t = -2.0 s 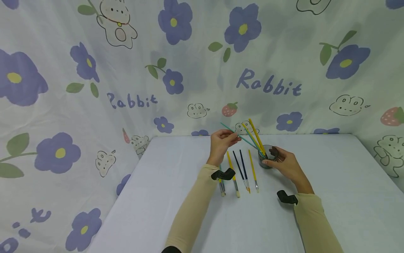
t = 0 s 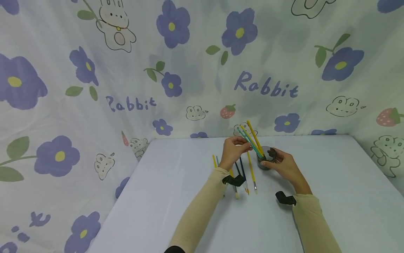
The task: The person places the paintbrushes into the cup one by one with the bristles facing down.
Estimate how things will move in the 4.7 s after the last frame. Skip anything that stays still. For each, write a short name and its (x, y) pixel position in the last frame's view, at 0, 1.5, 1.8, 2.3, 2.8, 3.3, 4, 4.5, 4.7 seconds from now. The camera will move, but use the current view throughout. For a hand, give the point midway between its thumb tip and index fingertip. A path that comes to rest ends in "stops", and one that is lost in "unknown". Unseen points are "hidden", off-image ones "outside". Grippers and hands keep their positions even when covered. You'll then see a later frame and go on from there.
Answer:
yellow flat paintbrush: (218, 176) (218, 176) (218, 176) (218, 176) (218, 176) (218, 175) (211, 174) (207, 175) (206, 175)
left hand: (244, 143) (229, 141) (216, 143) (207, 152) (207, 160) (209, 166) (204, 169) (202, 171) (201, 171)

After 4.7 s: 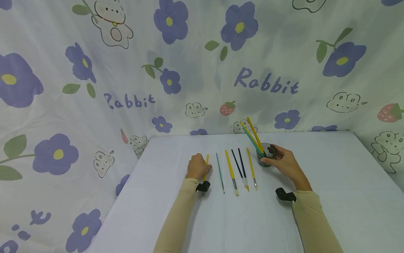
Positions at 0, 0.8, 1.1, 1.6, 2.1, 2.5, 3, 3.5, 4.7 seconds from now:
yellow flat paintbrush: (206, 174) (211, 164) (215, 156) (222, 148) (230, 144) (237, 142) (243, 140) (246, 141) (252, 143)
left hand: (201, 168) (200, 152) (201, 147) (208, 143) (216, 140) (221, 137) (229, 135) (235, 136) (241, 138)

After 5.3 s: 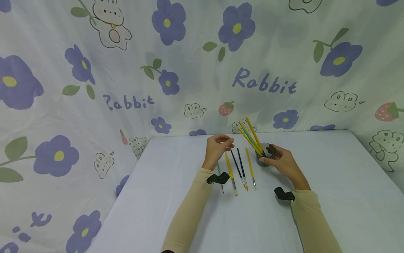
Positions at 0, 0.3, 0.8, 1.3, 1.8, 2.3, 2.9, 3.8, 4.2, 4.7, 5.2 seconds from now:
thin teal paintbrush: (220, 173) (220, 173) (220, 173) (220, 173) (219, 173) (215, 173) (214, 176) (218, 159) (223, 152) (228, 145) (233, 140)
left hand: (226, 139) (215, 142) (208, 153) (210, 162) (213, 167) (210, 169) (209, 170) (207, 153) (211, 147) (217, 142) (222, 138)

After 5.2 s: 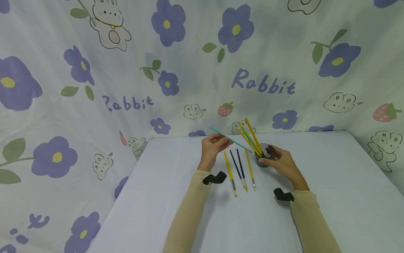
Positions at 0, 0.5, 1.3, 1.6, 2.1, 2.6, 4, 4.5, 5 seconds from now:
thin teal paintbrush: (232, 141) (239, 138) (246, 140) (248, 141) (250, 143) stops
left hand: (221, 138) (229, 135) (237, 138) (239, 139) (241, 140) (230, 141) (218, 160) (221, 165) (220, 167)

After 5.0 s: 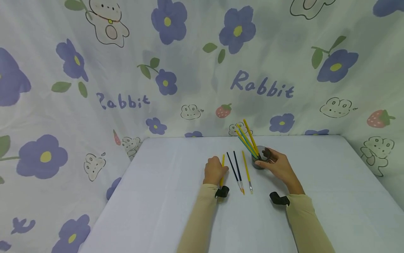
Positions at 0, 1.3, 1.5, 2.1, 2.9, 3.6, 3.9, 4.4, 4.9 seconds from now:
wide yellow flat paintbrush: (222, 177) (227, 167) (229, 164) (233, 155) (239, 149) (246, 150) stops
left hand: (217, 169) (217, 155) (217, 152) (219, 148) (223, 144) (230, 146) (229, 146) (220, 147) (216, 150)

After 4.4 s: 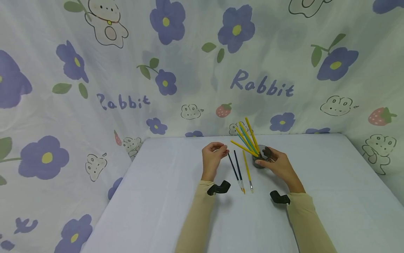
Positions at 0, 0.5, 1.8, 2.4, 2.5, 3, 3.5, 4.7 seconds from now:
thin black paintbrush: (235, 172) (235, 172) (233, 173) (220, 174) (220, 174) (222, 167) (225, 158) (239, 144)
left hand: (220, 146) (216, 149) (223, 167) (216, 165) (215, 165) (214, 158) (215, 153) (226, 142)

